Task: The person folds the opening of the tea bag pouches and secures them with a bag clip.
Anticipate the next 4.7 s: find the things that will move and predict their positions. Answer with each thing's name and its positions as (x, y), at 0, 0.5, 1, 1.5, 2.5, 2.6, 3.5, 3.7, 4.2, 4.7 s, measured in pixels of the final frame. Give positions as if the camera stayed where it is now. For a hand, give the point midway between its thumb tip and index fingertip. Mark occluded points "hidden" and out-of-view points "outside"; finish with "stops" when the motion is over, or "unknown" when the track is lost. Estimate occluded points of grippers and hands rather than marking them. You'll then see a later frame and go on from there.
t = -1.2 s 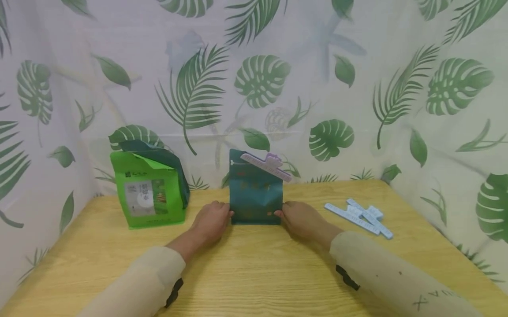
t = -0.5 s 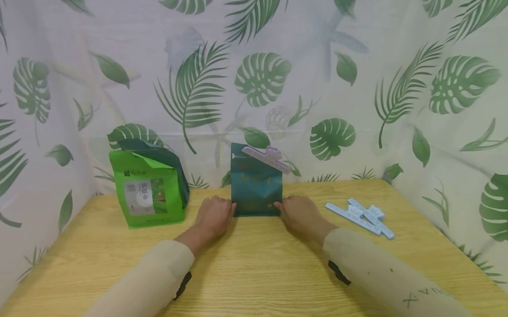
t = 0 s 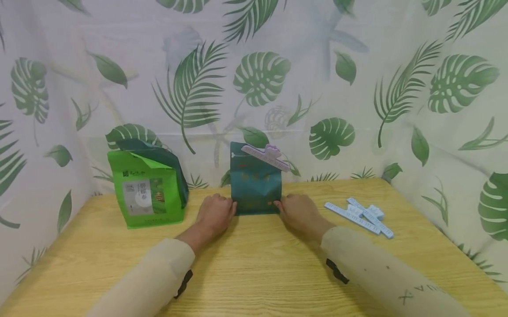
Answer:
teal tea pouch with purple clip: (256, 180) (256, 178) (256, 175) (256, 172) stops
left hand: (241, 203) (241, 201) (241, 201) (241, 199) (243, 199) (241, 200) (226, 210) (223, 211) (214, 214) (205, 217)
right hand: (287, 202) (282, 201) (280, 199) (279, 197) (275, 198) (272, 198) (256, 204) (252, 204) (240, 208) (227, 214)

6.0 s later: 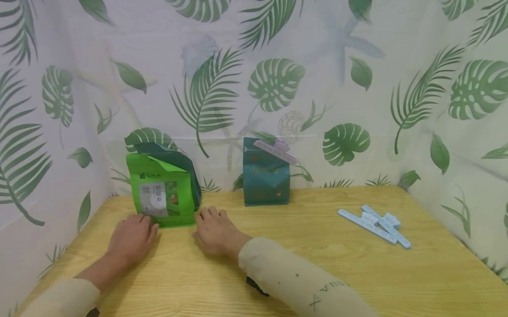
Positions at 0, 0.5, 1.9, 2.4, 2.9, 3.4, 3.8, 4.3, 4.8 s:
bright green tea pouch: (161, 192) (161, 192) (170, 200) (174, 201) (181, 203) (186, 203) (188, 203) (195, 202) (206, 200)
left hand: (169, 220) (158, 213) (166, 225) (171, 230) (175, 230) (177, 231) (180, 230) (187, 229) (195, 227)
right hand: (208, 218) (207, 218) (211, 225) (218, 230) (227, 230) (231, 231) (234, 230) (241, 229) (250, 227)

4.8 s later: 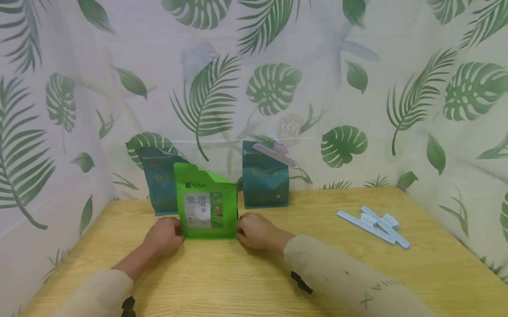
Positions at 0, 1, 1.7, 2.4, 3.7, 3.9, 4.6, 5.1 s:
bright green tea pouch: (206, 203) (222, 201) (237, 200) (254, 199) (261, 198) stops
left hand: (195, 229) (207, 228) (220, 227) (234, 227) (241, 224) (242, 225) (244, 214) (241, 187)
right hand: (250, 229) (262, 226) (275, 224) (290, 224) (297, 224) (297, 225) (296, 212) (298, 179)

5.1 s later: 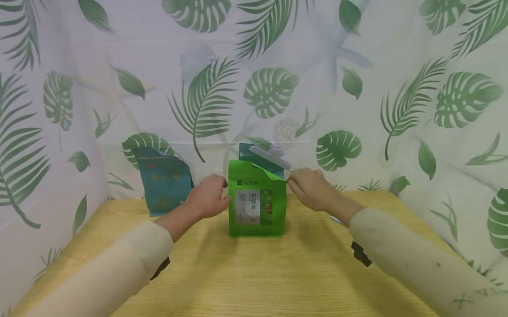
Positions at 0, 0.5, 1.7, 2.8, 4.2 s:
light blue bag clip: (359, 228) (359, 228) (359, 228) (355, 233) (311, 184)
left hand: (237, 188) (264, 164) (267, 173) stops
right hand: (293, 181) (284, 176) (312, 175) (354, 220) (317, 176)

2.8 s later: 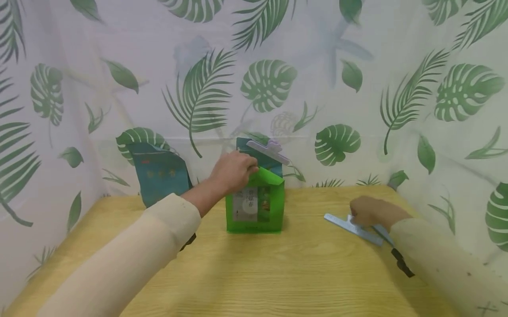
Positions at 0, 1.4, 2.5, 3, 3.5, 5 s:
light blue bag clip: (353, 228) (309, 180) (285, 181) (272, 176) (267, 174) (267, 171)
left hand: (263, 171) (264, 171) (263, 171) (263, 168) (262, 166) (238, 203)
right hand: (352, 215) (315, 171) (296, 173) (281, 167) (278, 168) (286, 216)

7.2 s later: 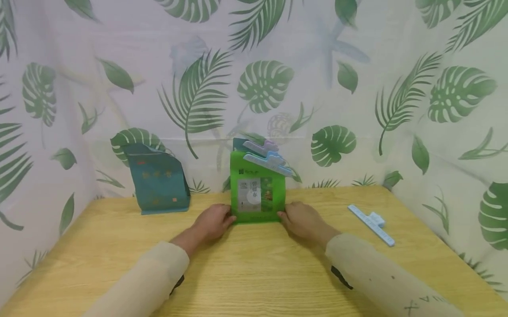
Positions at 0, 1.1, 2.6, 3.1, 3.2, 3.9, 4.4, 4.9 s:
teal tea pouch with open top: (159, 180) (159, 180) (159, 180) (159, 180) (159, 181) (161, 187) (163, 195) (174, 205)
left hand: (243, 213) (222, 219) (179, 213) (157, 201) (159, 201) (162, 205) (162, 211) (172, 216)
right hand: (289, 213) (269, 220) (237, 224) (232, 225) (233, 226) (232, 224) (224, 222) (221, 224)

